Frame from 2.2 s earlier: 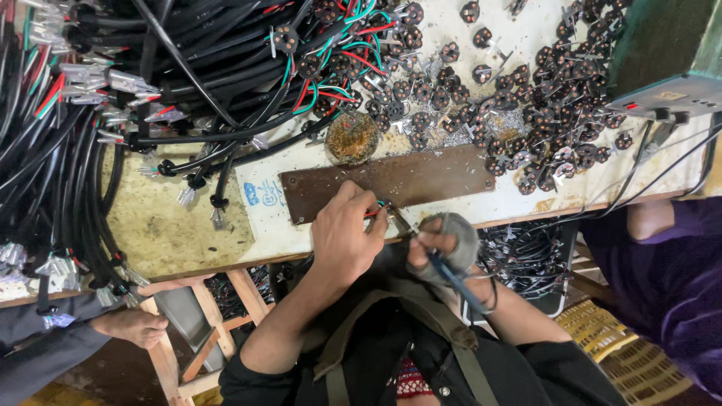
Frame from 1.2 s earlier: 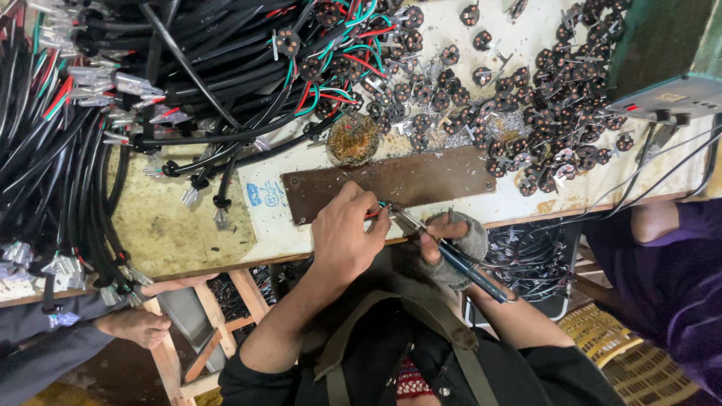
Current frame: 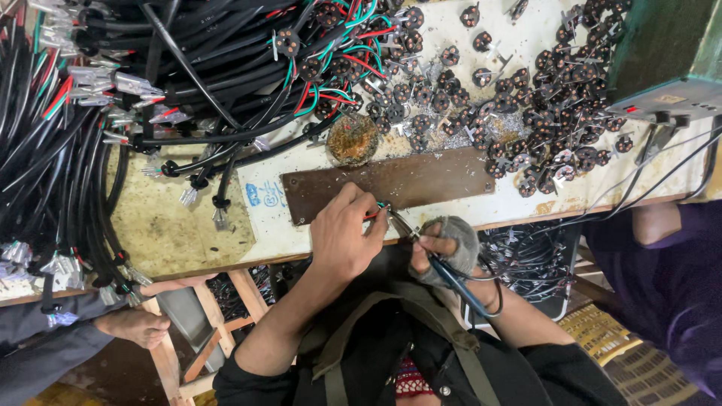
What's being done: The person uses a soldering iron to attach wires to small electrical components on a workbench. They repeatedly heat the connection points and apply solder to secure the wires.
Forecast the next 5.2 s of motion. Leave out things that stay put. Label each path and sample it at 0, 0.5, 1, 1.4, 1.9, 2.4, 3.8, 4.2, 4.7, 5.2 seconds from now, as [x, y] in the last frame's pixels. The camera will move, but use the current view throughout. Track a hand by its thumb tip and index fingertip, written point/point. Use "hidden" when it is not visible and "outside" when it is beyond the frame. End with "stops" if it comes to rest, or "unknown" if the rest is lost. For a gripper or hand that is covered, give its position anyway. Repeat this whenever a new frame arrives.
blue-handled soldering iron: [440, 267] [451, 257] [547, 134] [468, 207] [435, 237] [483, 214] [444, 224] [438, 224] [449, 214] [490, 216]
black cable with red and green wires: [373, 212] [374, 215] [376, 213] [377, 213] [375, 213] [376, 213] [341, 233] hidden hidden hidden
black cable with red and green wires: hidden hidden hidden hidden hidden hidden hidden hidden [21, 239] [416, 248]
small round black connector: hidden hidden hidden hidden [453, 181] [453, 181] [405, 200] [401, 196] [394, 199] [394, 199]
left hand: [385, 214]/[372, 217] [386, 213]/[372, 217] [388, 213]/[375, 219] [388, 212]/[375, 217] [388, 210]/[375, 214] [388, 212]/[376, 217] [356, 233]/[342, 222] [172, 152]/[125, 135] [66, 231]/[70, 233] [371, 282]/[367, 280]
right hand: [422, 239]/[427, 238] [425, 238]/[433, 232] [530, 102]/[538, 105] [472, 176]/[466, 166] [445, 202]/[439, 186] [451, 188]/[490, 169] [401, 203]/[434, 184] [397, 199]/[432, 187] [422, 209]/[443, 182] [447, 198]/[492, 179]

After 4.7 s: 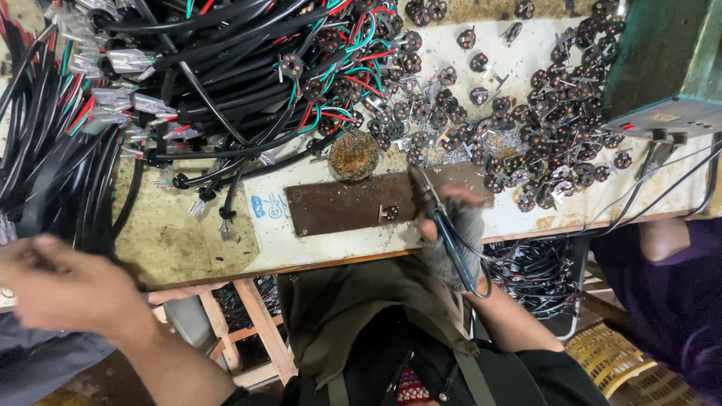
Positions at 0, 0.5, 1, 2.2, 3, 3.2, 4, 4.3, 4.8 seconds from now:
blue-handled soldering iron: [443, 230] [482, 232] [449, 231] [450, 229] [420, 245] [432, 248] [433, 278] stops
black cable with red and green wires: [39, 254] [412, 263] [381, 228] [369, 236] [335, 195] [361, 221] [370, 230] stops
left hand: [81, 245]/[84, 248] [369, 296]/[365, 294] [384, 231]/[385, 227] [384, 233]/[381, 225] [350, 185]/[340, 185] [378, 215]/[370, 212] [386, 232]/[379, 225] stops
right hand: [417, 225]/[437, 198] [441, 214]/[484, 196] [406, 223]/[442, 202] [405, 223]/[440, 202] [390, 228]/[411, 214] [400, 238]/[427, 213] [419, 252]/[429, 249] stops

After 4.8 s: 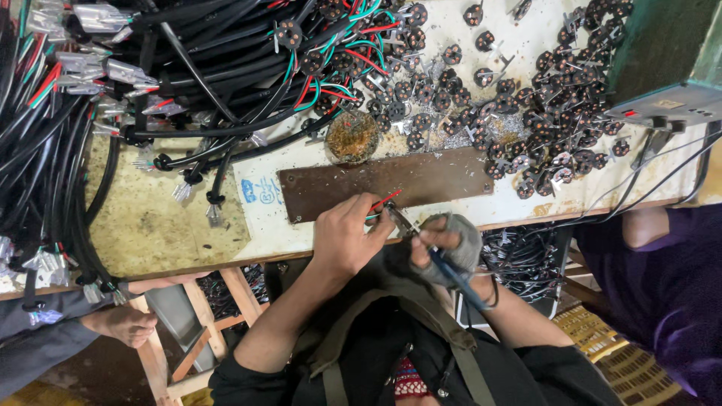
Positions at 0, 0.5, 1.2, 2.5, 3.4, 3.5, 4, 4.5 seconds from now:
blue-handled soldering iron: [438, 259] [439, 263] [444, 251] [459, 242] [425, 245] [425, 247] [423, 225] [428, 233]
right hand: [422, 236]/[434, 231] [423, 238]/[433, 231] [424, 231]/[436, 225] [430, 220]/[443, 217] [412, 242]/[398, 232] [416, 245]/[398, 233] [406, 210]/[415, 199] [400, 209]/[417, 199]

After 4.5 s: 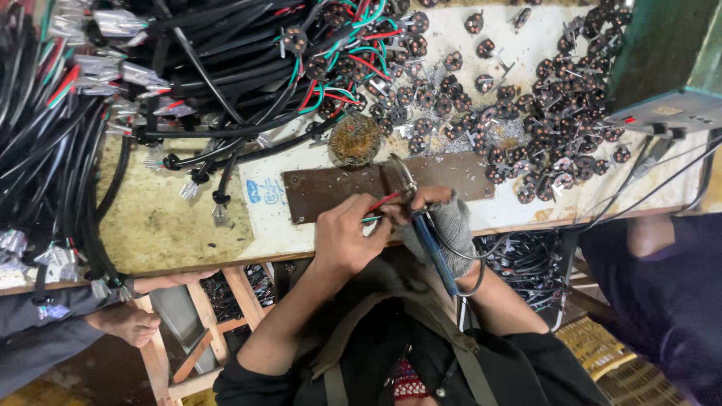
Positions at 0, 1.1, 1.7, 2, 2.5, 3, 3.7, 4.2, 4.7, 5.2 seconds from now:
blue-handled soldering iron: [426, 235] [443, 222] [444, 222] [445, 221] [444, 219] [443, 220] [453, 219] [446, 226] [426, 231] [434, 236]
black cable with red and green wires: [372, 212] [357, 225] [376, 220] [368, 223] [376, 220] [377, 220] [335, 190] [334, 177] [358, 213] [359, 210]
small round black connector: [394, 209] [393, 215] [397, 216] [395, 217] [397, 216] [397, 216] [360, 183] [359, 176] [382, 202] [385, 201]
left hand: [385, 217]/[374, 209] [379, 224]/[375, 217] [385, 218]/[382, 211] [383, 218]/[381, 211] [387, 218]/[386, 214] [387, 218]/[385, 214] [349, 176]/[344, 182] [348, 162]/[339, 176] [374, 202]/[368, 209] [379, 208]/[368, 208]
right hand: [398, 211]/[415, 202] [396, 210]/[431, 192] [400, 208]/[437, 192] [399, 208]/[436, 190] [401, 207]/[438, 189] [402, 208]/[435, 191] [426, 209]/[448, 182] [424, 216]/[435, 197] [383, 216]/[419, 199] [399, 219]/[429, 201]

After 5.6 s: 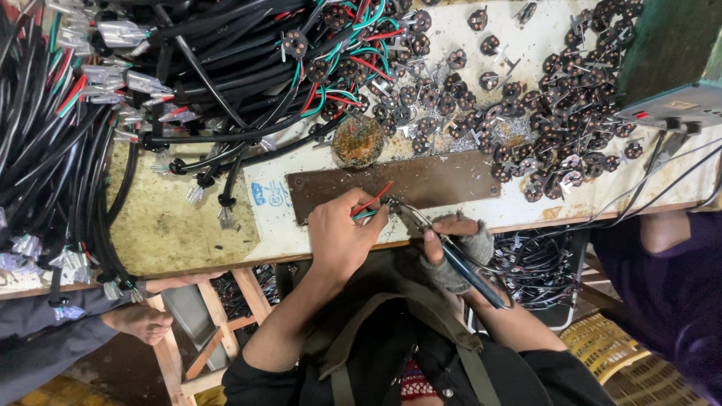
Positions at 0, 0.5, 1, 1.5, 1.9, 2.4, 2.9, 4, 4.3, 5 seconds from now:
blue-handled soldering iron: [453, 255] [452, 253] [449, 256] [427, 252] [420, 249] [428, 217] [433, 226] [433, 232] stops
black cable with red and green wires: [362, 210] [364, 209] [363, 209] [363, 209] [363, 208] [365, 211] [368, 208] [363, 213] [371, 225] [380, 217]
left hand: [386, 209]/[374, 208] [386, 209]/[373, 209] [386, 208]/[373, 208] [386, 208]/[373, 208] [387, 207]/[374, 209] [386, 211]/[374, 209] [387, 211]/[385, 193] [375, 200]/[373, 198] [394, 214]/[394, 214] [392, 215]/[383, 214]
right hand: [423, 232]/[434, 228] [425, 228]/[435, 224] [424, 231]/[438, 226] [407, 247]/[403, 235] [412, 248]/[394, 234] [389, 201]/[418, 181] [392, 223]/[422, 186] [386, 215]/[429, 197] [393, 219]/[426, 202] [408, 221]/[437, 200]

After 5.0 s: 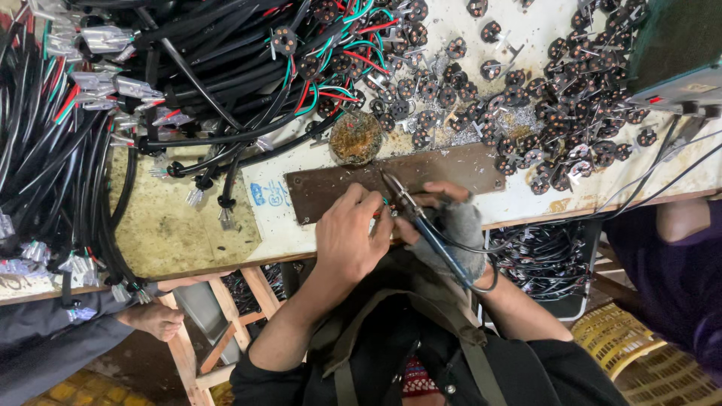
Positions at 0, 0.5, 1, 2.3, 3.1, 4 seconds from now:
blue-handled soldering iron: [430, 235] [447, 252] [450, 253] [455, 250] [447, 254] [498, 22]
right hand: [404, 218]/[432, 196] [421, 231]/[429, 227] [420, 231]/[429, 231] [424, 235]/[431, 230] [423, 232]/[429, 227] outside

